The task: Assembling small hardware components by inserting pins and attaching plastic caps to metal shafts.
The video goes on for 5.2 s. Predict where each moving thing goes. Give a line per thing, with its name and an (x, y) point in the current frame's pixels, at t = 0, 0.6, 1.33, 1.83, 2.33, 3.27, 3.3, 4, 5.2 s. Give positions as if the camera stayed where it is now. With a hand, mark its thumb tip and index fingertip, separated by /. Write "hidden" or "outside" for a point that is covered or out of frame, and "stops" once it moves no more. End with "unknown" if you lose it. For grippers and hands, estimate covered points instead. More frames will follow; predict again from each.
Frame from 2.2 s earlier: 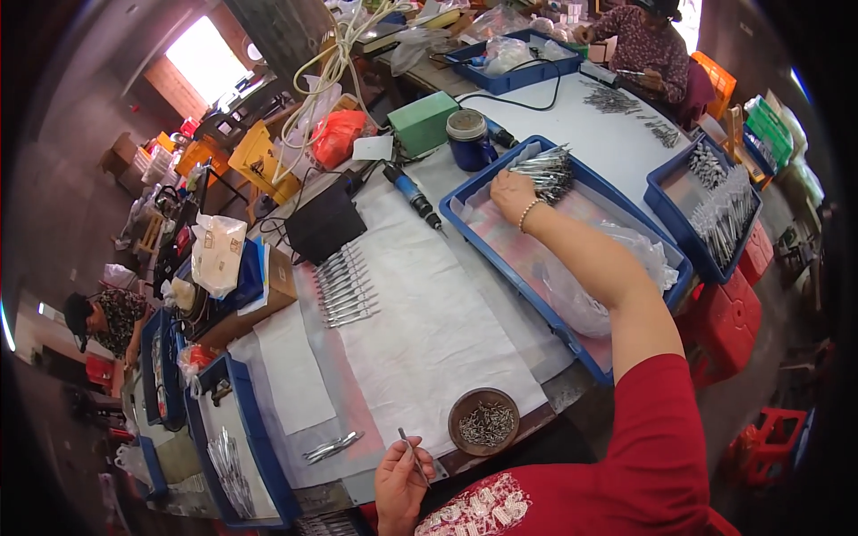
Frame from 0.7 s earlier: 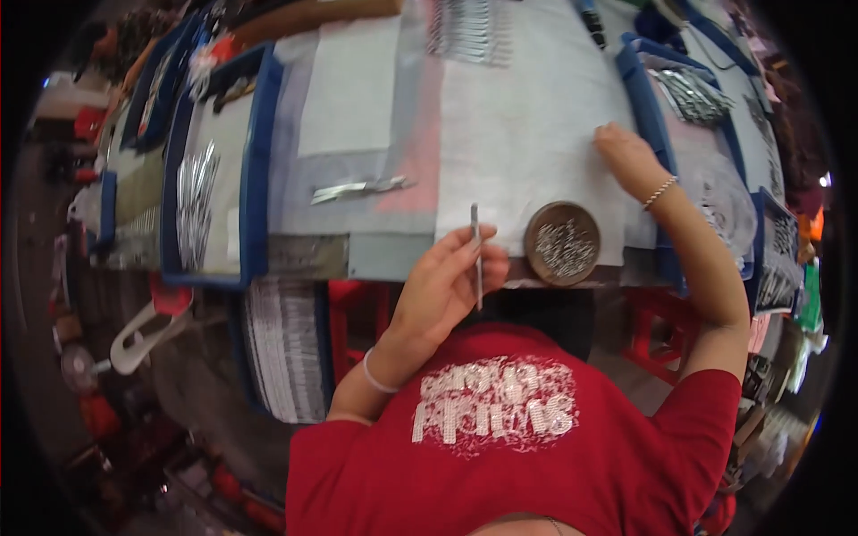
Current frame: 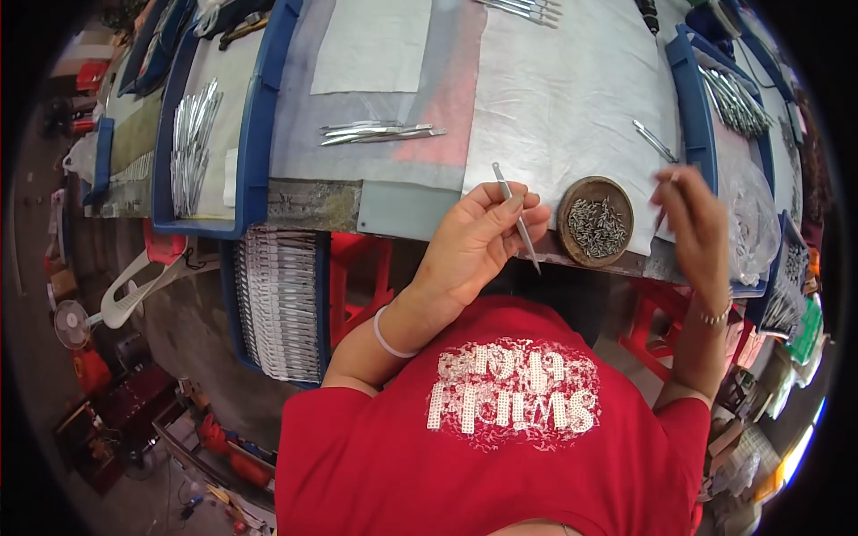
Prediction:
pointed metal compass leg: (516, 218) (563, 256) (568, 269) (556, 286) (560, 275) (599, 291) (598, 292) (595, 277) (579, 299)
metal compass leg with knob: (660, 220) (589, 264) (579, 267) (563, 287) (566, 276) (602, 296) (601, 296) (596, 281) (582, 303)
white plastic cap: hidden hidden hidden hidden hidden hidden hidden (693, 261) (614, 288)
left hand: (509, 196)/(520, 190) (561, 259)/(568, 245) (570, 275)/(568, 271) (574, 261)/(567, 260) (582, 237)/(574, 242) (610, 257)/(609, 291) (610, 257)/(609, 290) (605, 283)/(610, 269) (594, 278)/(600, 299)
right hand: (666, 188)/(659, 183) (593, 260)/(590, 252) (583, 265)/(585, 261) (575, 234)/(581, 246) (576, 210)/(584, 228) (750, 247)/(748, 243) (750, 243)/(749, 240) (699, 271)/(706, 251) (679, 241)/(661, 235)

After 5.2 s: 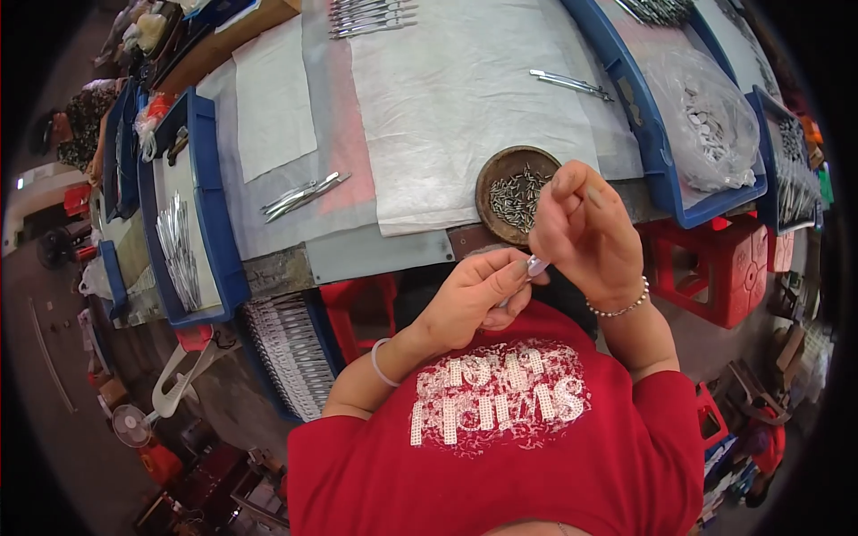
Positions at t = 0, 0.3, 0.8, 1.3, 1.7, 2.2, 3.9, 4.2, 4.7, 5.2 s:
pointed metal compass leg: (513, 287) (507, 298) (502, 296) (498, 291) (494, 287) (461, 270) (489, 272) (503, 287) (498, 290) (497, 295)
metal compass leg with knob: (517, 289) (511, 301) (508, 298) (503, 293) (499, 288) (467, 271) (493, 274) (507, 288) (502, 292) (501, 296)
white plastic cap: (536, 265) (526, 272) (523, 250) (520, 249) (510, 243) (473, 218) (505, 238) (522, 253) (513, 236) (516, 238)
left hand: (520, 261)/(541, 278) (513, 260)/(534, 280) (505, 245)/(530, 263) unknown
right hand: (588, 187)/(561, 190) (537, 167)/(520, 187) (517, 147)/(501, 162) (507, 146)/(492, 164) (503, 139)/(485, 154) (557, 163)/(553, 152) (501, 248)/(493, 231) (515, 258)/(507, 245) (504, 247)/(500, 245) (505, 248)/(498, 240)

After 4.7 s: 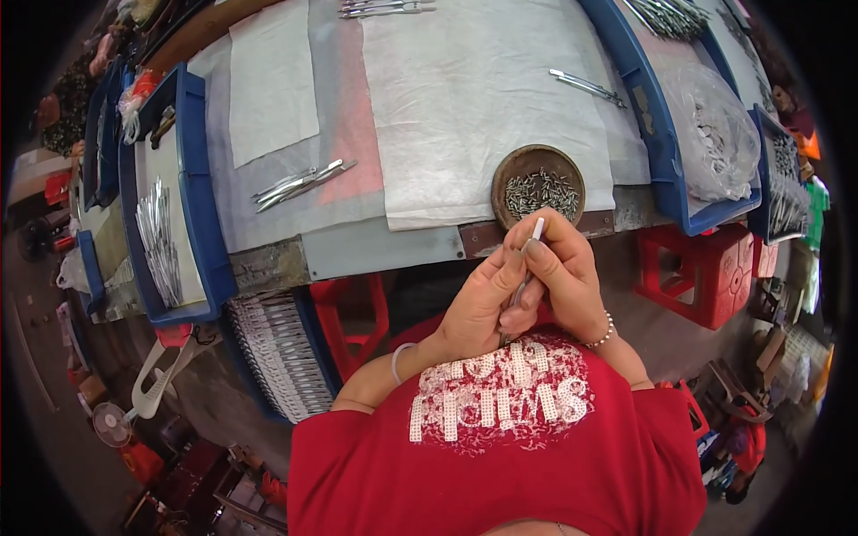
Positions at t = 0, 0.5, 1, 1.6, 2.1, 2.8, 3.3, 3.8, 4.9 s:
pointed metal compass leg: (517, 292) (514, 297) (510, 305) (510, 308) (507, 296) (491, 288) (502, 290) (476, 285) (492, 279)
metal compass leg with knob: (521, 293) (518, 298) (514, 306) (515, 310) (512, 297) (495, 289) (505, 292) (481, 286) (497, 280)
white plastic cap: (535, 237) (537, 239) (528, 250) (531, 266) (524, 252) (507, 234) (518, 231) (490, 235) (506, 232)
left hand: (515, 253)/(539, 247) (514, 254)/(538, 248) (505, 253)/(536, 258) (511, 260)/(539, 276) (502, 243)/(533, 264) (490, 247)/(519, 251) (496, 248)/(524, 242) (466, 234)/(505, 252) (486, 230)/(506, 245)
right hand: (526, 248)/(521, 246) (526, 249)/(518, 240) (524, 255)/(513, 254) (529, 154)/(519, 184) (505, 144)/(498, 173) (506, 254)/(500, 242) (516, 243)/(508, 243) (545, 178)/(546, 172) (526, 239)/(530, 231)

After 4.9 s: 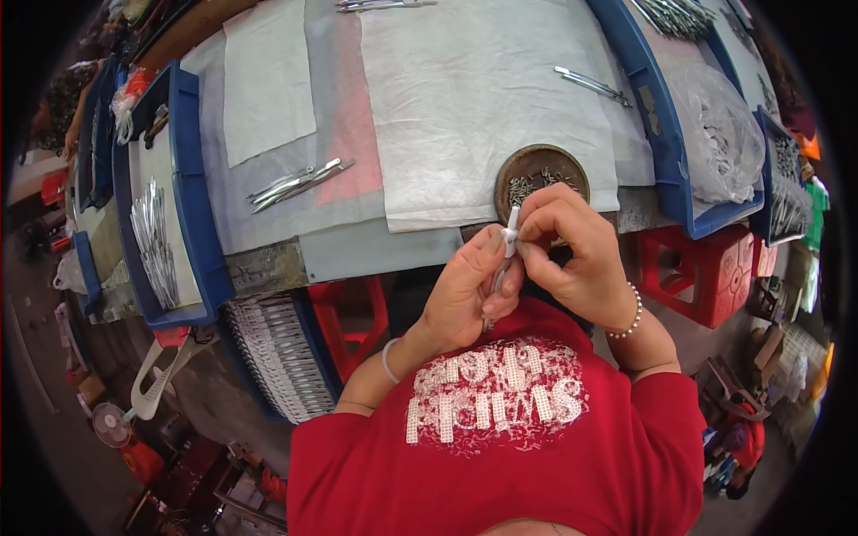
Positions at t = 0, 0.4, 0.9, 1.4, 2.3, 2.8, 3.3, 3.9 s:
pointed metal compass leg: (496, 283) (503, 296) (495, 290) (470, 279) (372, 18) stops
metal compass leg with knob: (501, 284) (507, 299) (501, 291) (476, 280) (373, 15) stops
white plastic cap: (511, 234) (525, 258) (515, 239) (484, 234) (410, 15) (419, 12) stops
left hand: (490, 233)/(511, 248) (509, 255)/(532, 251) (494, 237)/(527, 254) (479, 234)/(495, 238) (296, 236)/(293, 216) (316, 181)/(309, 163) (311, 178)/(309, 171) (344, 235)/(328, 222)
right hand: (531, 242)/(535, 234) (528, 269)/(516, 243) (546, 176)/(529, 182) (514, 259)/(491, 237) (417, 13)/(414, 10) (489, 92)/(478, 69) (505, 260)/(499, 239) (453, 276)/(430, 243)

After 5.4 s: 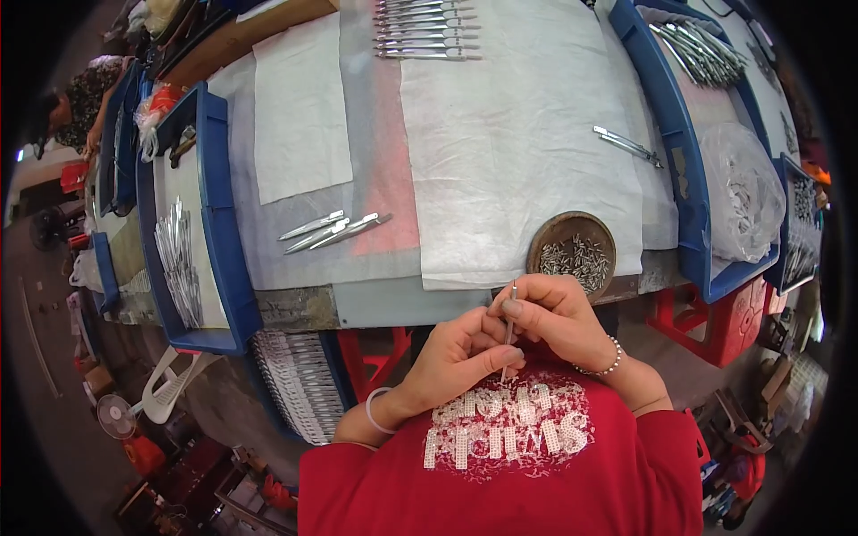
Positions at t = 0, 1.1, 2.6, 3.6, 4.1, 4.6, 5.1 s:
metal compass leg with knob: (626, 142) (613, 131) (536, 320) (529, 333) (534, 347) (517, 269) (508, 271)
pointed metal compass leg: (509, 330) (455, 309) (522, 326) (521, 335) (526, 350) (509, 276) (500, 275)
left hand: (510, 350)/(509, 341) (447, 319)/(451, 311) (516, 333)/(522, 320) (531, 301)/(532, 304) (542, 319)/(537, 319) (515, 289)/(513, 278) (502, 289)/(498, 280)
right hand: (510, 304)/(501, 314) (617, 139)/(615, 134) (528, 329)/(532, 317) (527, 272)/(539, 283) (537, 284)/(547, 293) (511, 272)/(522, 270) (497, 285)/(508, 283)

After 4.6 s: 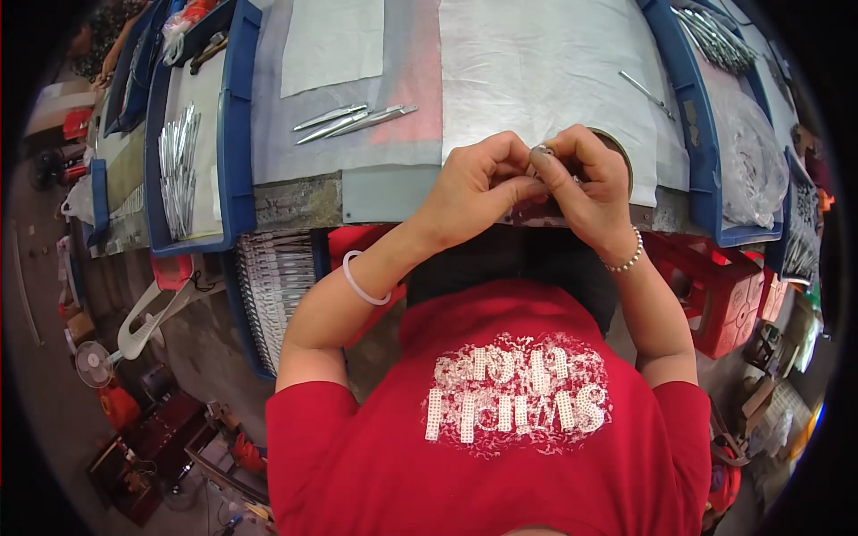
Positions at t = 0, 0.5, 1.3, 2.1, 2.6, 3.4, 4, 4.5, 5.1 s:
metal compass leg with knob: (540, 163) (530, 168) (580, 238) (580, 245) (624, 220) (589, 233) (568, 259) (554, 262) (552, 256)
pointed metal compass leg: (532, 167) (522, 169) (573, 235) (576, 240) (620, 217) (584, 227) (564, 254) (548, 259) (547, 254)
white plastic cap: hidden hidden hidden hidden (634, 220) (636, 211) (600, 229) (578, 219) (572, 207)
left hand: (537, 184)/(535, 173) (521, 190)/(518, 180) (557, 169)/(578, 201) (583, 215)/(590, 242) (613, 217)/(620, 225) (588, 246)/(589, 209) (577, 231)/(589, 254) (562, 208)/(584, 235) (550, 199)/(574, 224)
right hand: (537, 159)/(547, 161) (521, 173)/(532, 172) (601, 192)/(599, 208) (732, 157)/(731, 153) (626, 236)/(629, 208) (631, 226)/(641, 201) (664, 166)/(633, 143) (576, 120)/(564, 136) (572, 104)/(558, 118)

